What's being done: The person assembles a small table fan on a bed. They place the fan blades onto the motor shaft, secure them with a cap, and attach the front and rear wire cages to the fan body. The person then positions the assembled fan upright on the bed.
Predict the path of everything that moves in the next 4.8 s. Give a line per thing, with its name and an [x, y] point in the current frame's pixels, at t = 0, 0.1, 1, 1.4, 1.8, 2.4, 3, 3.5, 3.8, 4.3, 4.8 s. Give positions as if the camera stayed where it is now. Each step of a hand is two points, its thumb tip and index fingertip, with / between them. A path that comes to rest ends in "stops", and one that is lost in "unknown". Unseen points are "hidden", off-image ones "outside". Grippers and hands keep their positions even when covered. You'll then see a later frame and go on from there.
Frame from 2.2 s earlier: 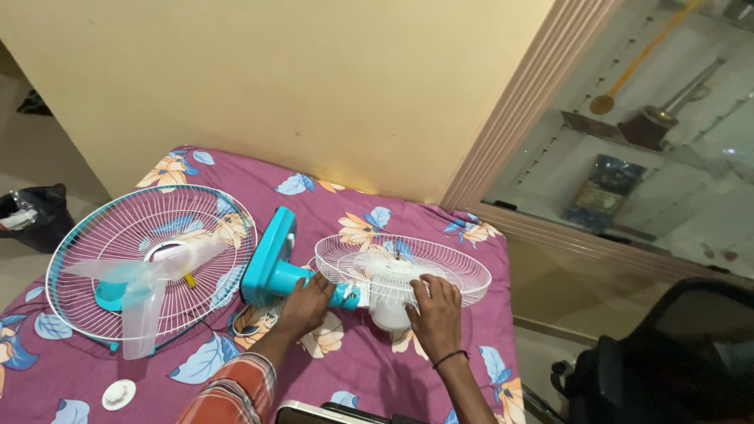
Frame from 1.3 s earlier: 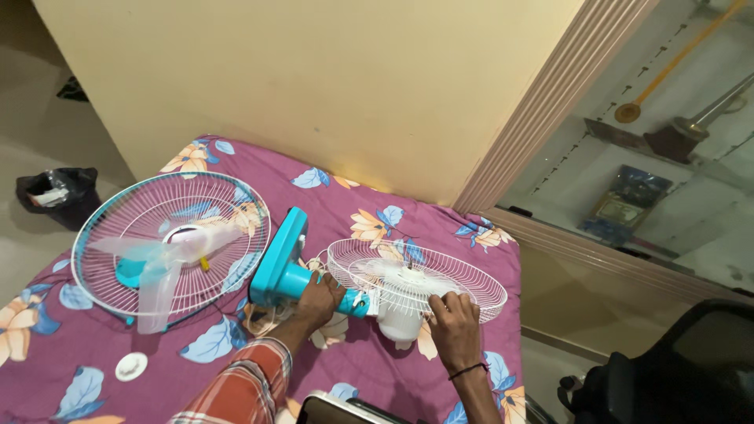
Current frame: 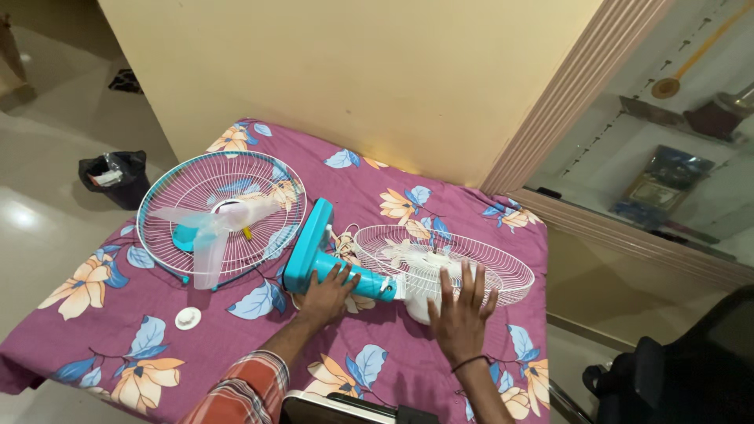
right hand: [432, 302]/[446, 275] [411, 311]/[425, 291] [371, 283]/[389, 294] [372, 287]/[386, 295] [377, 291]/[384, 294] [399, 303]/[377, 280] [394, 295]/[397, 296] [374, 285]/[390, 300] [378, 292]/[388, 292] [398, 299]/[378, 282] [401, 285]/[395, 302]

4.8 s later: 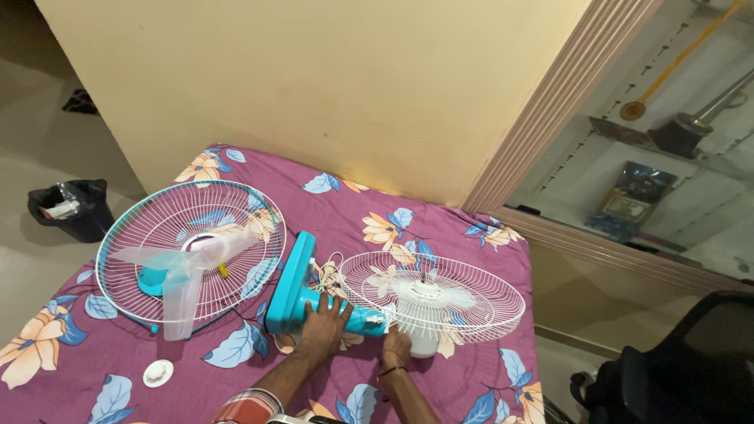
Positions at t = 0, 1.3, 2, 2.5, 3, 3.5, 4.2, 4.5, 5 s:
right hand: [396, 317]/[390, 334] [386, 328]/[394, 328] [384, 320]/[386, 331] [371, 326]/[380, 325] [392, 333]/[388, 325] [381, 322]/[374, 332] [373, 322]/[380, 325] [391, 333]/[372, 315] [399, 324]/[391, 326]

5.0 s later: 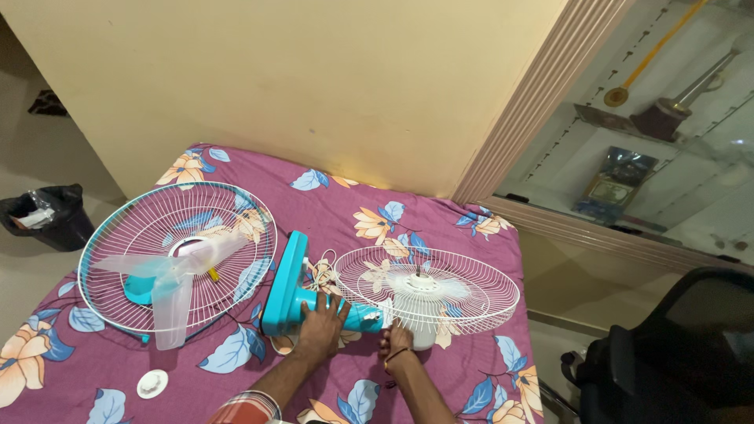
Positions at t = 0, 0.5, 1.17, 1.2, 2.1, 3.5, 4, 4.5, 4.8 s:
right hand: [394, 319]/[387, 322] [369, 317]/[373, 310] [383, 330]/[367, 315] [385, 334]/[367, 317] [372, 319]/[375, 318] [385, 319]/[385, 319] [371, 318]/[381, 323] [379, 328]/[362, 314] [377, 334]/[380, 327]

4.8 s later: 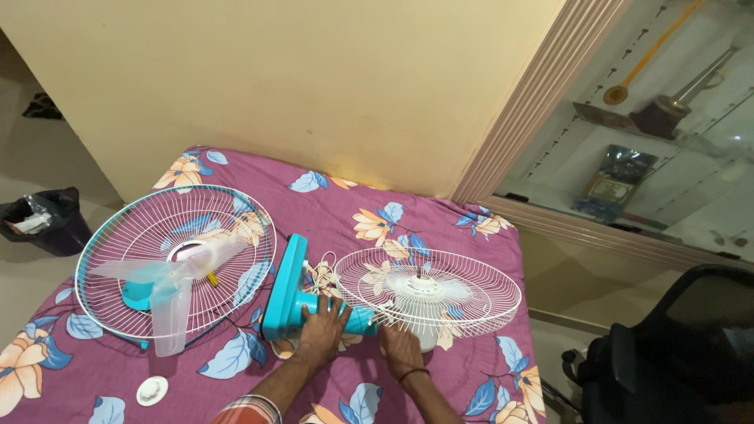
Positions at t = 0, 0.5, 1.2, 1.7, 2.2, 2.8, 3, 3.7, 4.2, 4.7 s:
right hand: [378, 335]/[381, 328] [368, 313]/[365, 334] [379, 347]/[366, 324] [388, 323]/[390, 325] [371, 323]/[378, 325] [385, 342]/[367, 314] [384, 334]/[381, 325] [368, 312]/[379, 316] [381, 328]/[369, 314] [384, 340]/[374, 323]

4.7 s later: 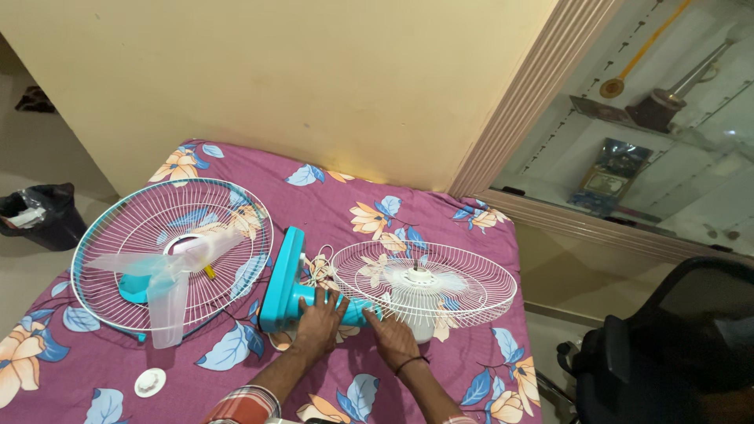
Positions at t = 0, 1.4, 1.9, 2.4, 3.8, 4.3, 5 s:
right hand: [383, 334]/[373, 318] [379, 328]/[365, 310] [393, 316]/[390, 323] [383, 309]/[372, 321] [385, 317]/[388, 313] [364, 311]/[376, 318] [378, 328]/[367, 319]

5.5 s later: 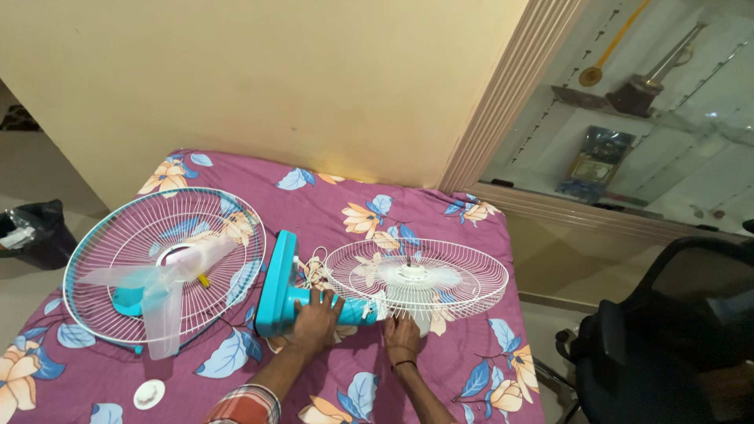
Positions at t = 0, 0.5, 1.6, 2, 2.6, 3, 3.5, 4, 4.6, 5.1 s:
teal fan body with white motor and rear cage: [372, 302] [373, 303] [382, 301] [387, 303] [393, 310] stops
small white knob bolt: hidden hidden hidden [421, 330] [466, 354] [466, 389] [438, 401] [438, 411] [447, 416] [452, 423]
left hand: [338, 338]/[341, 297] [331, 339]/[341, 298] [334, 342]/[342, 297] [365, 352]/[360, 312] [450, 373]/[446, 360] [466, 394]/[467, 392] [435, 407]/[432, 405] [435, 415]/[429, 411] outside/[440, 416] [425, 419]/[424, 400]
right hand: [390, 314]/[395, 322] [364, 310]/[370, 313] [398, 332]/[396, 324] [420, 332]/[423, 324] [472, 356]/[470, 357] [474, 391]/[470, 390] [494, 412]/[490, 408] outside/[498, 423] outside/[488, 422] [476, 406]/[469, 402]

